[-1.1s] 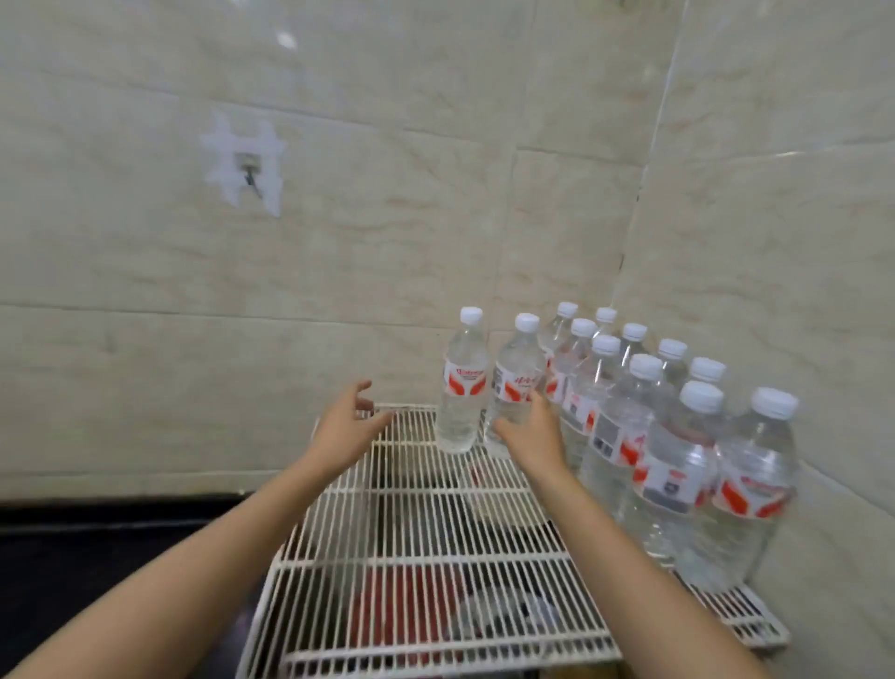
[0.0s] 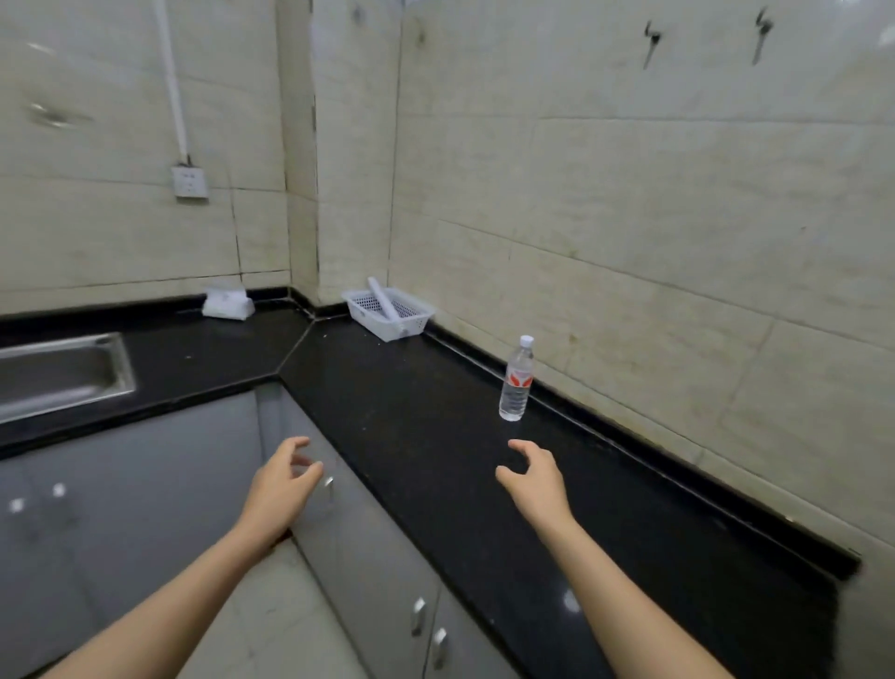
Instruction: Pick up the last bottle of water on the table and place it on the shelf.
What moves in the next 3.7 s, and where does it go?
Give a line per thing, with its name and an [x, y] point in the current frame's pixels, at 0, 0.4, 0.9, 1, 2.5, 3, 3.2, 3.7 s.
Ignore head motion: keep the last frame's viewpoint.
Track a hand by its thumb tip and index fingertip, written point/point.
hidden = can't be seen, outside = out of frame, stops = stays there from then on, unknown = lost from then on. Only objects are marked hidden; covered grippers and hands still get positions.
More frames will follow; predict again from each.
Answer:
clear water bottle with white cap and red label: [517, 381] [517, 381] [517, 381] [517, 381] [623, 512] outside hidden outside
left hand: [319, 461]/[311, 439] [360, 436]/[354, 427] [433, 422]/[430, 408] [440, 418]/[437, 404] [557, 471]/[572, 455] outside outside outside
right hand: [499, 469]/[507, 441] [487, 441]/[496, 424] [511, 403]/[524, 398] [512, 397]/[528, 393] [602, 494]/[649, 496] outside unknown

